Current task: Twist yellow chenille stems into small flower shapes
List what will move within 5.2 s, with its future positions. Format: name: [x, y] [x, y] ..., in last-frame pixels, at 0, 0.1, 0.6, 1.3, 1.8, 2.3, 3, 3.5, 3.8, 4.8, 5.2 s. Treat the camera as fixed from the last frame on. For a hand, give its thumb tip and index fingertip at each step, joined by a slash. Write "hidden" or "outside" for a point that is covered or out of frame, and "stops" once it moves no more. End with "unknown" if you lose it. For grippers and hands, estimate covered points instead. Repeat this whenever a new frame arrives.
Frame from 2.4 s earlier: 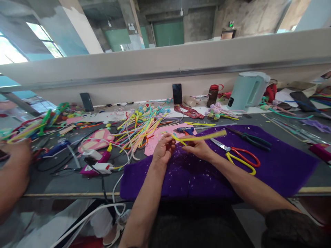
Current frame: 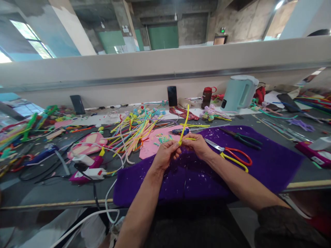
yellow chenille stem: [184, 127] [186, 128] [184, 128] [185, 125] [185, 124] [190, 125] [187, 122] [190, 124] [185, 121] [179, 125] [183, 129]

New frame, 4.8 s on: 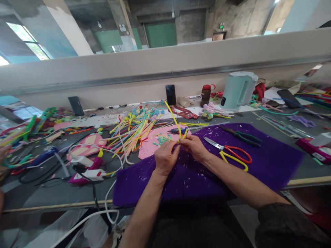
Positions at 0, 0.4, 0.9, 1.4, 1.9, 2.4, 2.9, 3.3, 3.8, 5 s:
yellow chenille stem: [177, 124] [181, 128] [179, 129] [179, 129] [178, 129] [179, 128] [179, 126] [182, 127] [187, 125] [187, 124]
left hand: [179, 147]/[179, 143] [178, 146]/[179, 143] [177, 147]/[177, 149] [176, 143]/[177, 147] [174, 142]/[177, 146] [176, 146]/[175, 147] [178, 145]/[177, 147] [178, 147]/[177, 149] [174, 142]/[175, 140] [174, 141]/[177, 144]

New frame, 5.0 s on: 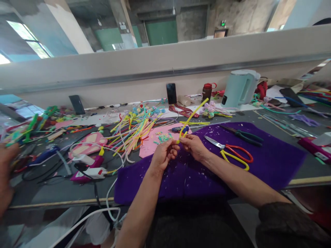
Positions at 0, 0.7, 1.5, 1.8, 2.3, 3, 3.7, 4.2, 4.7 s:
yellow chenille stem: [187, 123] [179, 122] [181, 122] [182, 120] [181, 120] [172, 125] stops
left hand: [174, 140]/[178, 143] [177, 145]/[178, 148] [177, 143]/[178, 147] [177, 143]/[178, 147] [179, 145]/[177, 142] stops

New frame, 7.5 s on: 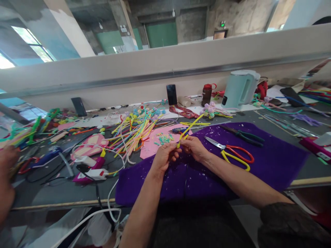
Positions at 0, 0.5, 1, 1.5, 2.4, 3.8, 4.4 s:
left hand: [178, 145]/[179, 147] [179, 147]/[178, 149] [178, 147]/[177, 149] [178, 146]/[177, 149] [179, 146]/[177, 147] [178, 152]/[177, 153] [180, 148]/[179, 147]
right hand: [181, 142]/[182, 144] [179, 145]/[180, 146] [179, 144]/[180, 146] [179, 144]/[180, 146] [179, 144]/[179, 145] [179, 149]/[178, 149] [181, 144]/[180, 145]

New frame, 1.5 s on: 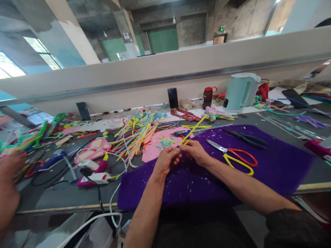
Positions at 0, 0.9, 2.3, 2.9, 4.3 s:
yellow chenille stem: [191, 132] [193, 134] [185, 132] [186, 133] [180, 132]

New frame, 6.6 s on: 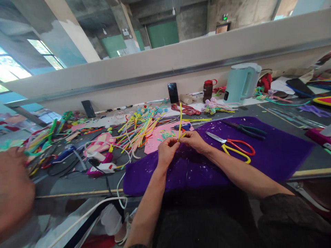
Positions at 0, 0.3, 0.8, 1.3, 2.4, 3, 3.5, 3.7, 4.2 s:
yellow chenille stem: [180, 124] [182, 125] [190, 129] [188, 126] [186, 123] [181, 125] [178, 123] [179, 123] [175, 123]
left hand: [180, 143]/[178, 143] [179, 143]/[179, 143] [181, 147]/[180, 148] [182, 144]/[179, 144] [182, 143]/[179, 141] [180, 143]/[180, 145] [178, 141]/[179, 142] [175, 138]/[179, 141] [181, 143]/[181, 146]

